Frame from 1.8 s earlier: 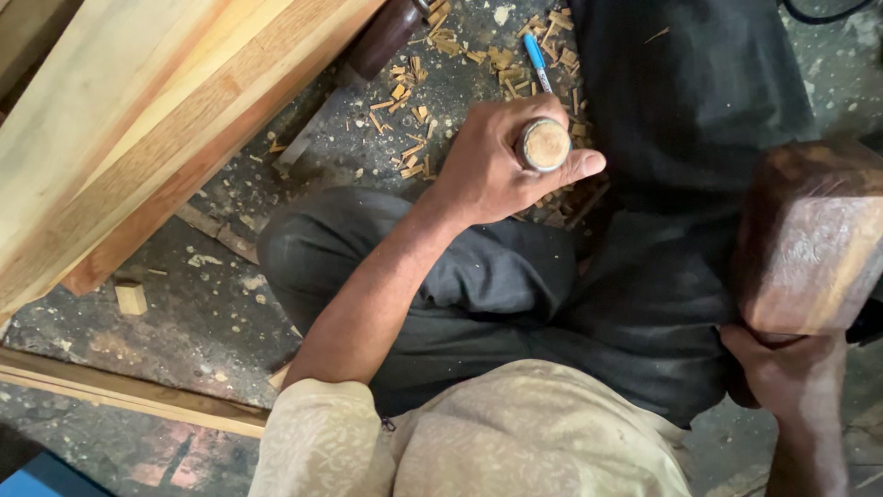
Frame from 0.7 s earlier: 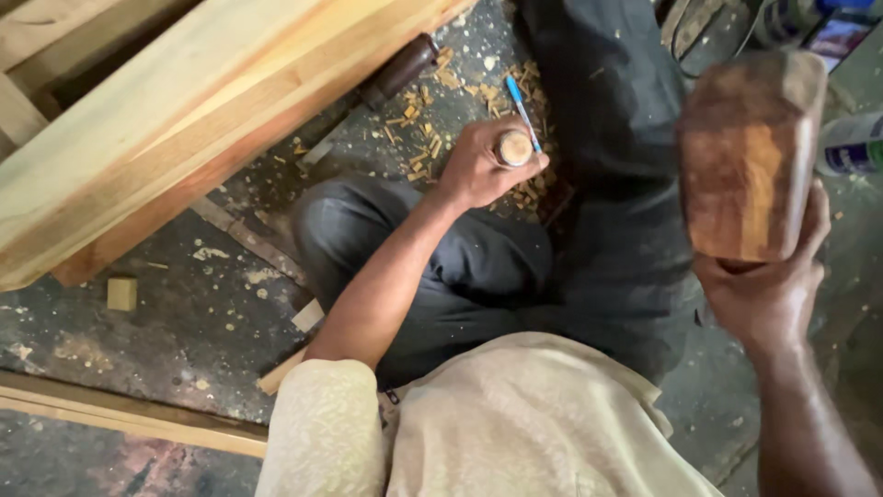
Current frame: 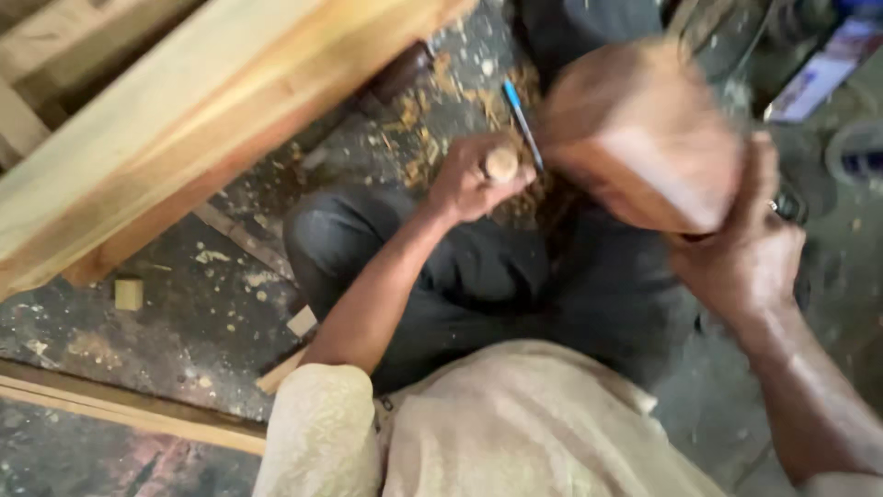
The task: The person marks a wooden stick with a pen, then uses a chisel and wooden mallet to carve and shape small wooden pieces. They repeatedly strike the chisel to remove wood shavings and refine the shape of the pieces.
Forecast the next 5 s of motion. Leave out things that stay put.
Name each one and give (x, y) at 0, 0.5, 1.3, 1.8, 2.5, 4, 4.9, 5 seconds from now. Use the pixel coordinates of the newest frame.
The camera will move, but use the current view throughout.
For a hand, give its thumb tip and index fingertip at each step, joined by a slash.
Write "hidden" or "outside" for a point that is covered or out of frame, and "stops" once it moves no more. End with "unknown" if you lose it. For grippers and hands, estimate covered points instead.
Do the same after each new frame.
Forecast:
chisel with light wooden handle: (499, 164) (472, 134) (451, 157) (452, 129) (409, 119) (407, 155) stops
dark wooden mallet: (646, 141) (740, 239) (707, 218) (745, 240) (679, 380) (659, 335) stops
blue and white pen: (523, 124) (523, 124) (523, 124) (523, 124) (523, 124) (523, 124) (652, 229) (669, 253)
long thin wooden stick: hidden (453, 187) (453, 187) (453, 187) (453, 187) (557, 168) (491, 157) (500, 162)
left hand: (529, 175)/(519, 164) (484, 147)/(469, 138) (459, 188)/(446, 166) (462, 145)/(447, 134) (430, 153)/(423, 129) (574, 315)/(584, 302) (499, 145)/(509, 159) (504, 145)/(514, 160)
right hand: (662, 225)/(751, 137) (678, 299)/(715, 281) (669, 284)/(726, 249) (681, 298)/(700, 293) (651, 414)/(678, 396) (567, 219)/(551, 205) (645, 287)/(617, 286) (644, 299)/(616, 297)

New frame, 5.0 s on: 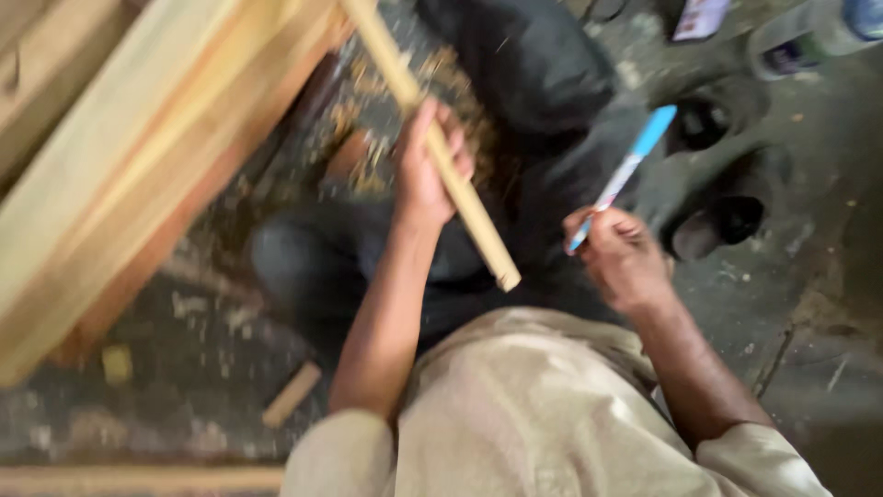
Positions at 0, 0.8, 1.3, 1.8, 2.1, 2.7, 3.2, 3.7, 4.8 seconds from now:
blue and white pen: (622, 175) (602, 243) (605, 247) (604, 253) (602, 255) (593, 251) (597, 269) (744, 169) outside
long thin wooden stick: (422, 121) (443, 155) (448, 159) (451, 161) (452, 161) (453, 159) (440, 152) (542, 27) (524, 137)
left hand: (421, 104)/(437, 117) (422, 86)/(442, 106) (438, 90)/(446, 112) (443, 93)/(447, 116) (444, 92)/(449, 115) (450, 95)/(454, 118) (427, 76)/(437, 98) (548, 124)/(527, 115) (542, 188)/(526, 184)
right hand: (597, 214)/(571, 221) (527, 269)/(523, 262) (528, 270)/(527, 265) (525, 272)/(522, 266) (524, 275)/(521, 267) (523, 277)/(522, 271) (527, 282)/(526, 279) (671, 185)/(668, 187) outside

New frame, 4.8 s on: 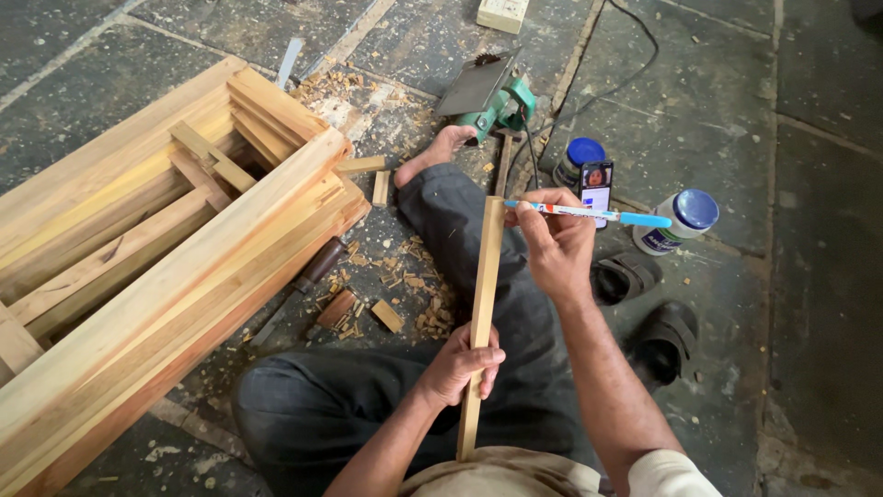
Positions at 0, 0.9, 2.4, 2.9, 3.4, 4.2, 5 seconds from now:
blue and white pen: (588, 213) (583, 221) (583, 213) (691, 247) (625, 366) (597, 403) (594, 409)
long thin wooden stick: (481, 320) (482, 316) (484, 311) (477, 287) (473, 308) (490, 329) (491, 329)
left hand: (500, 354)/(490, 353) (500, 352)/(491, 350) (502, 350)/(495, 349) (443, 289)/(446, 273) (467, 289)/(464, 297) (485, 311)/(475, 317) (488, 315)/(478, 320)
right hand: (524, 206)/(524, 207) (519, 219)/(519, 217) (519, 211)/(520, 212) (623, 245)/(623, 242) (570, 388)/(568, 383) (547, 420)/(548, 415) (548, 427)/(547, 421)

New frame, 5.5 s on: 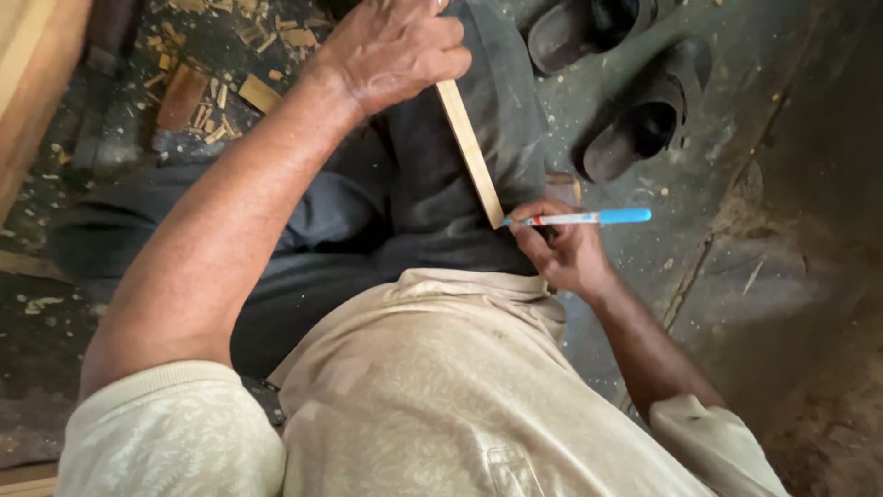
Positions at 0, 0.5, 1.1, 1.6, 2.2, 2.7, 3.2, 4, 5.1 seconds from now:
blue and white pen: (577, 218) (568, 225) (663, 171) outside outside outside outside hidden hidden
long thin wooden stick: (447, 88) (441, 89) (447, 81) (484, 110) (481, 71) (475, 60) (453, 40) (46, 379) (2, 240)
left hand: (442, 52)/(425, 63) (439, 53)/(421, 61) (460, 81)/(442, 87) (495, 153)/(485, 160) (490, 116)/(475, 121) (488, 100)/(469, 104) (473, 81)/(459, 85) (53, 233)/(77, 221) (15, 258)/(56, 223)
right hand: (514, 218)/(510, 206) (516, 228)/(514, 219) (582, 175)/(583, 172) outside outside outside outside (538, 99)/(533, 70) (240, 117)/(208, 90)

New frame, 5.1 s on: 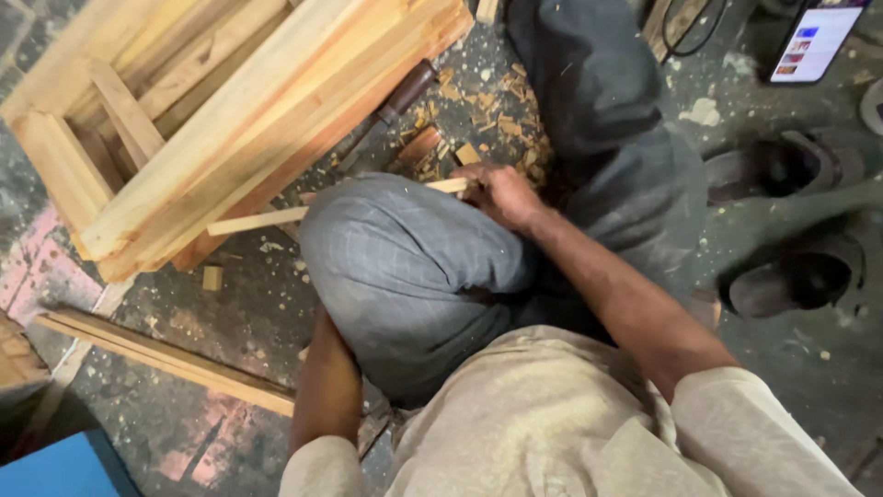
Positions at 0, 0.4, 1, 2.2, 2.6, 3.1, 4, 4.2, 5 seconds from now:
chisel with light wooden handle: (415, 149) (415, 149) (415, 149) (450, 155) (418, 72) (466, 96) hidden hidden (458, 130)
long thin wooden stick: (306, 213) (448, 195) (463, 189) (481, 190) (481, 190) hidden hidden hidden hidden
left hand: (315, 223)/(338, 214) (264, 264)/(271, 255) (325, 282)/(327, 274) (455, 153)/(451, 151) (455, 92)/(442, 76) (508, 98)/(490, 105) (511, 165)/(515, 140) (512, 168)/(513, 143) (496, 133)/(478, 132)
right hand: (463, 196)/(454, 175) (473, 194)/(473, 175) (483, 189)/(480, 165) (755, 302)/(773, 297) (694, 411)/(730, 372) (760, 346)/(812, 335) (387, 109)/(415, 54) (401, 118)/(433, 83) (552, 88)/(562, 76)

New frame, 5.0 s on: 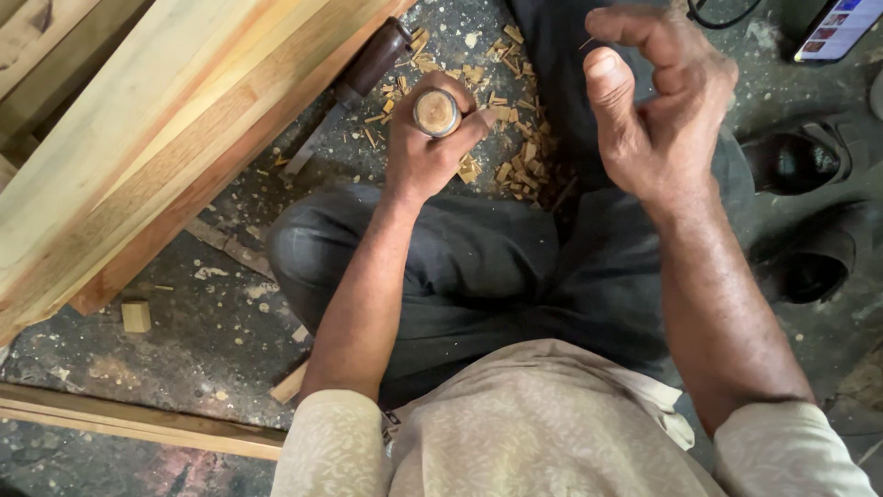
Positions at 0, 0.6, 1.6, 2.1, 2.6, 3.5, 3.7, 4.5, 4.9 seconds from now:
chisel with light wooden handle: (436, 113) (467, 118) (442, 135) (509, 49) stops
long thin wooden stick: hidden hidden hidden (430, 133) (384, 142) (465, 189) (464, 181) (392, 197) (400, 224)
left hand: (488, 113)/(464, 114) (509, 127)/(490, 125) (524, 143)/(499, 116) (429, 160)/(420, 154) (519, 129)/(525, 105) (613, 168)/(649, 123) (630, 167)/(665, 122) (613, 176)/(625, 134) (554, 155)/(547, 137)
right hand: (600, 79)/(604, 48) (558, 93)/(579, 33) (514, 154)/(519, 101) (512, 110)/(522, 77) (549, 142)/(551, 88) (643, 159)/(660, 105) (652, 143)/(668, 102) (629, 132)/(615, 104) (590, 176)/(622, 125)

